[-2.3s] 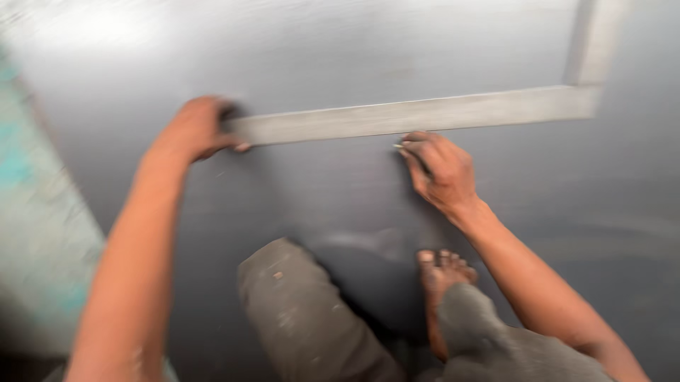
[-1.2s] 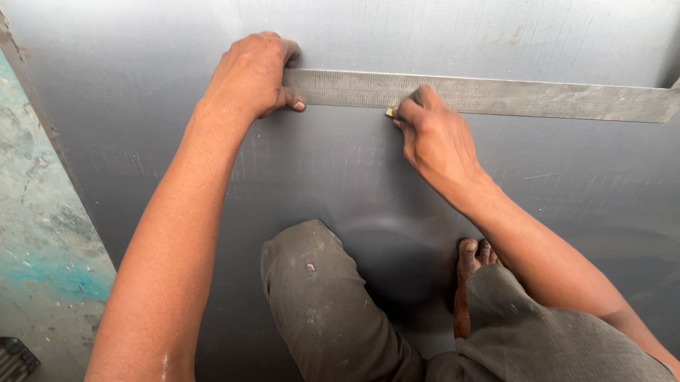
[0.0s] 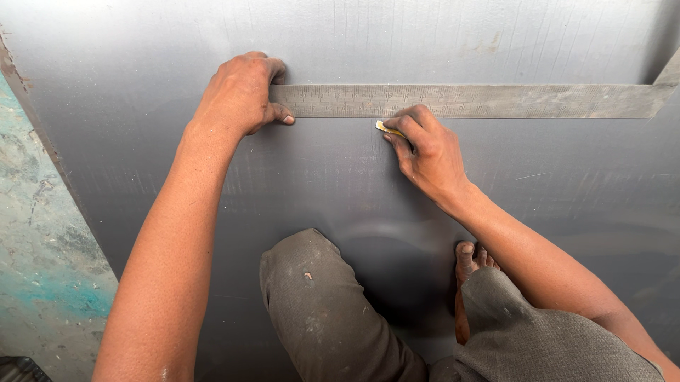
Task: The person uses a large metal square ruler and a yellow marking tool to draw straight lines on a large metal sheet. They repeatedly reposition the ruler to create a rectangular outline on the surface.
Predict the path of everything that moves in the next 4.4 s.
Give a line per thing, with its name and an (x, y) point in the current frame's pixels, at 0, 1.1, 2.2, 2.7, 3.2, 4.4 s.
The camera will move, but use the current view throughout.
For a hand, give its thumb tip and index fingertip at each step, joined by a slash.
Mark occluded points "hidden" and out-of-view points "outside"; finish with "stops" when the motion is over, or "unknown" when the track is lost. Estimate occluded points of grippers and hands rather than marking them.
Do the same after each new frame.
large metal square ruler: (467, 101) (470, 101) (470, 100) (469, 101) (489, 101) (466, 100)
yellow marking tool: (388, 129) (390, 127) (386, 138) (396, 127) (419, 115) (389, 126)
right hand: (388, 136)/(388, 129) (390, 134)/(391, 126) (390, 149)/(389, 139) (390, 132)/(392, 119) (410, 116)/(413, 106) (389, 134)/(388, 124)

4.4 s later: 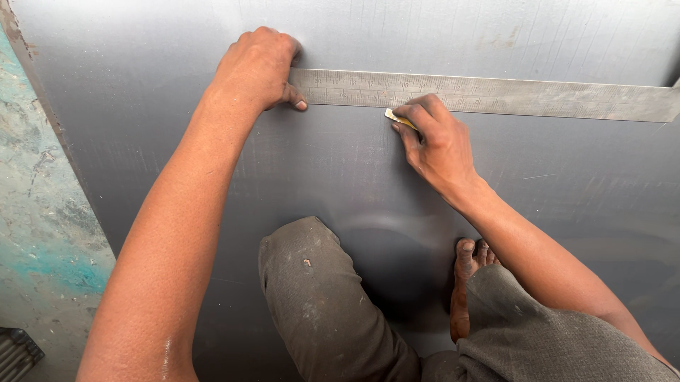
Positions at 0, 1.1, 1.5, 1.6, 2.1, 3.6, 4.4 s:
yellow marking tool: (398, 118) (426, 146) (421, 126) (407, 122) (382, 112) hidden (380, 115)
left hand: (301, 109)/(286, 65) (291, 111)/(292, 65) (289, 109)/(291, 67) (291, 109)/(291, 65) (294, 108)/(297, 62) stops
right hand: (398, 126)/(398, 115) (423, 151)/(423, 139) (417, 133)/(419, 121) (404, 129)/(405, 116) (387, 121)/(387, 118) (387, 192)/(375, 191) (378, 123)/(380, 113)

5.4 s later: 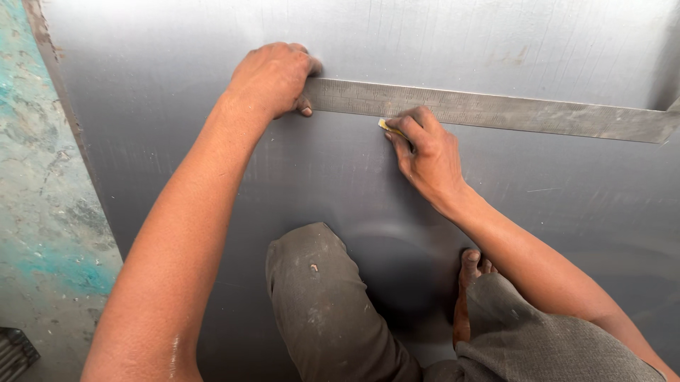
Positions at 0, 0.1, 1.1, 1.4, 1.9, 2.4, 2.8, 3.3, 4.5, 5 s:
yellow marking tool: (389, 127) (385, 123) (379, 124) (375, 120) (377, 137) (375, 120) (382, 146) (364, 122) hidden outside
right hand: (390, 134)/(390, 126) (388, 133)/(389, 127) (379, 132)/(380, 123) (382, 129)/(383, 127) (385, 149)/(378, 137) (387, 129)/(385, 128) (388, 158)/(383, 148) (362, 129)/(362, 119) (375, 197)/(363, 198) outside

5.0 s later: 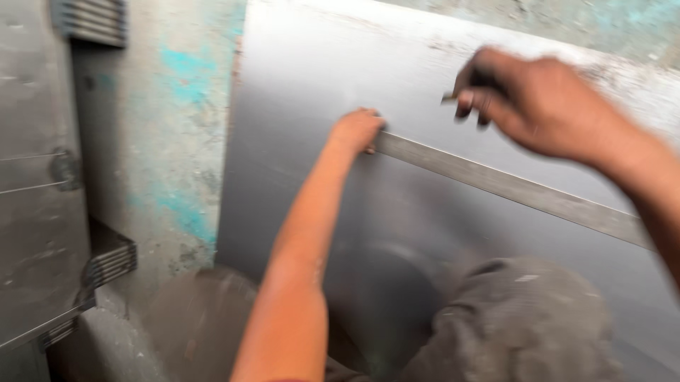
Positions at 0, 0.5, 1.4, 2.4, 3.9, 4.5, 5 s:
large metal square ruler: (505, 186) (377, 135) (314, 118) (327, 123) stops
yellow marking tool: (450, 99) (406, 133) (364, 166) (353, 160) hidden hidden (268, 116)
left hand: (369, 150)/(380, 126) (231, 94)/(226, 75) (219, 99)/(214, 73) (231, 102)/(232, 77) stops

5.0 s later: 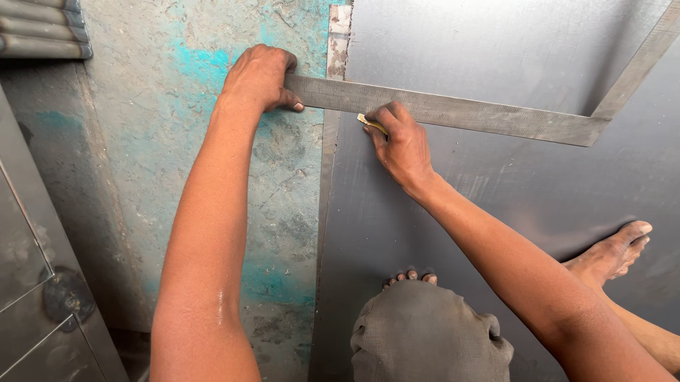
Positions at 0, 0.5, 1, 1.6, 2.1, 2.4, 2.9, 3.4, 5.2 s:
large metal square ruler: (446, 111) (447, 110) (444, 110) (449, 110) (420, 100) (469, 85) outside outside outside
yellow marking tool: (371, 123) (363, 118) hidden hidden (593, 193) hidden hidden hidden hidden
left hand: (298, 111)/(287, 76) (299, 111)/(290, 71) (300, 109)/(292, 69) (301, 110)/(289, 76) (295, 100)/(276, 81) (363, 93)/(334, 54) outside outside outside
right hand: (367, 128)/(370, 119) (367, 125)/(369, 119) (362, 170)/(360, 171) (370, 138)/(373, 139) (597, 204)/(596, 191) outside outside outside outside

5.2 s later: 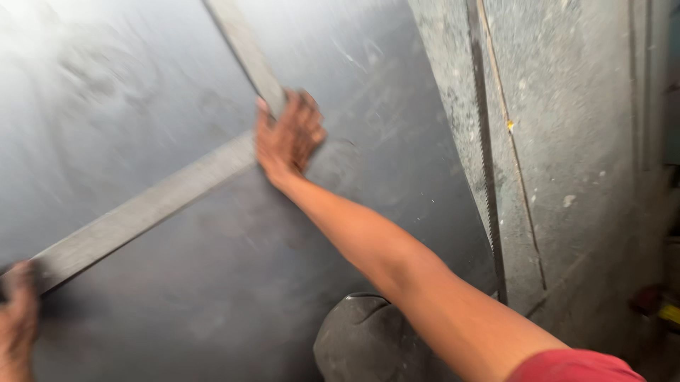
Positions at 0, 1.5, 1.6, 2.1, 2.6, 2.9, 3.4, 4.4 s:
large metal square ruler: (159, 202) (358, 239) (358, 241) (359, 243) (358, 242) (357, 244) (359, 242) (341, 265)
yellow marking tool: hidden (467, 206) (463, 209) (460, 208) (458, 208) (457, 208) (454, 207) (421, 237)
left hand: (89, 285)/(44, 291) (332, 287)/(302, 278) (334, 288)/(304, 278) (335, 289)/(306, 280) (335, 289)/(307, 280) (335, 289)/(307, 282) (336, 289)/(307, 279) (245, 359)/(206, 354)
right hand: (259, 102)/(289, 90) (470, 211)/(468, 206) (465, 215)/(465, 210) (456, 212)/(457, 206) (463, 232)/(459, 227) (456, 215)/(455, 209) (454, 209)/(456, 208) (424, 239)/(422, 235)

